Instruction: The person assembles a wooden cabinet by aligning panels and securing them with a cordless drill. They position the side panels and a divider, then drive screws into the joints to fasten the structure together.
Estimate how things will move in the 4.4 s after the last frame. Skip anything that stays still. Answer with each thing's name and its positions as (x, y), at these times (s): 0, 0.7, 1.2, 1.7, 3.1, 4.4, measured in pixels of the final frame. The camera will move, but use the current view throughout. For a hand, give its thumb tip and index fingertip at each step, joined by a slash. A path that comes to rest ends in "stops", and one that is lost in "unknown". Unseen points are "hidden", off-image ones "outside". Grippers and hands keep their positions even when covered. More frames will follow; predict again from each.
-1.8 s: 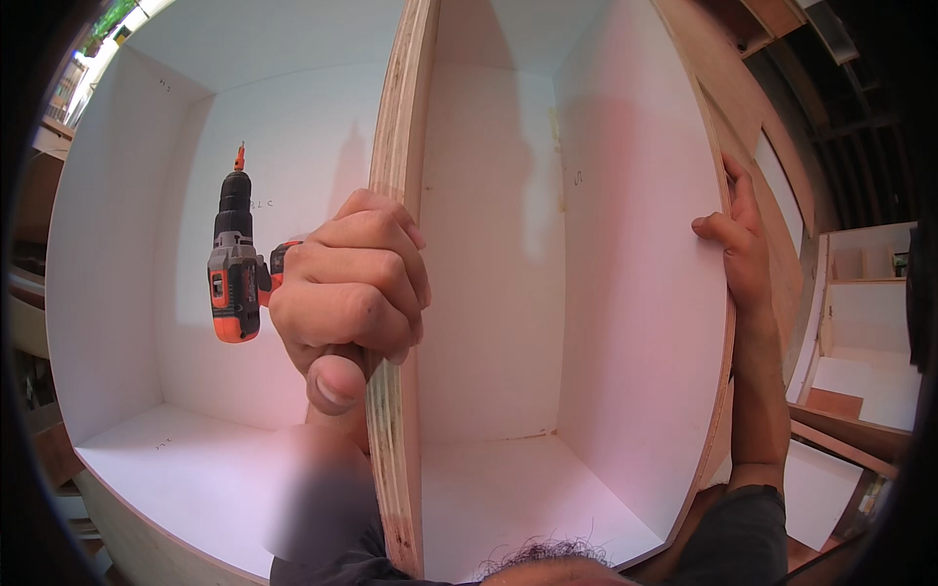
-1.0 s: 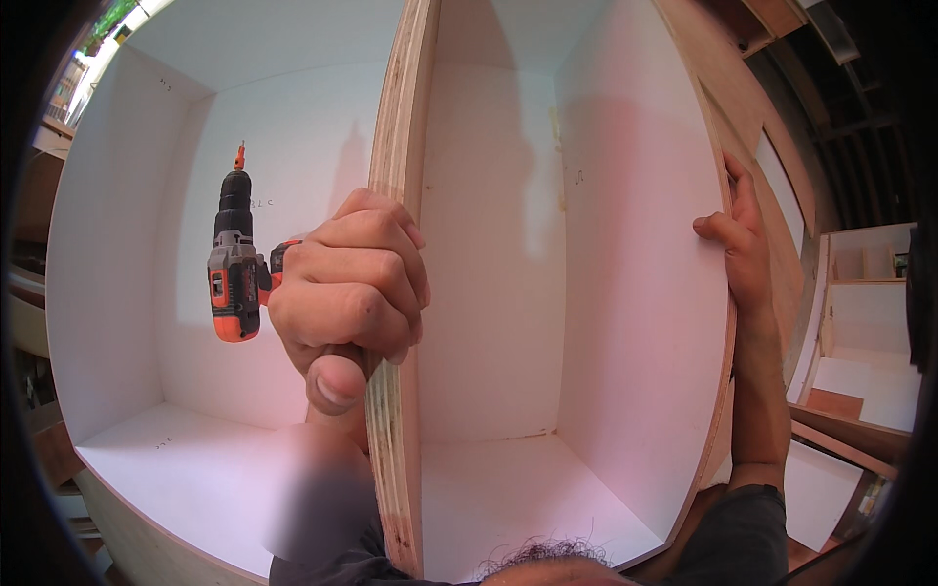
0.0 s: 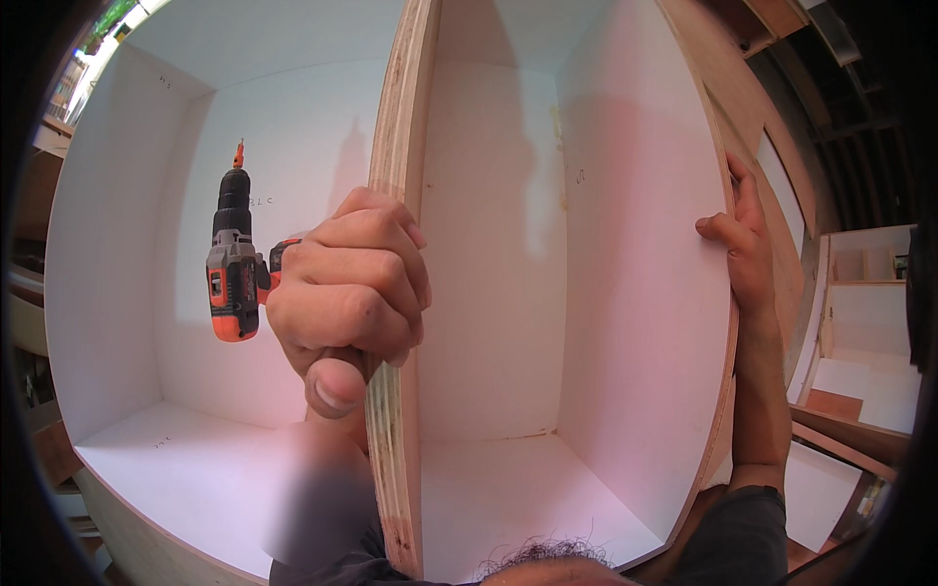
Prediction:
orange and black cordless drill: (234, 271) (234, 271) (234, 271) (234, 271) (205, 219) outside
left hand: (330, 472)/(381, 346) (334, 470)/(383, 349) (333, 472)/(382, 349) (408, 403)/(394, 336) (223, 183)/(191, 141) outside
right hand: (710, 221)/(712, 154) (711, 220)/(712, 153) (711, 221)/(713, 152) (718, 227)/(718, 156) (625, 146)/(655, 109) (603, 109)/(589, 87)

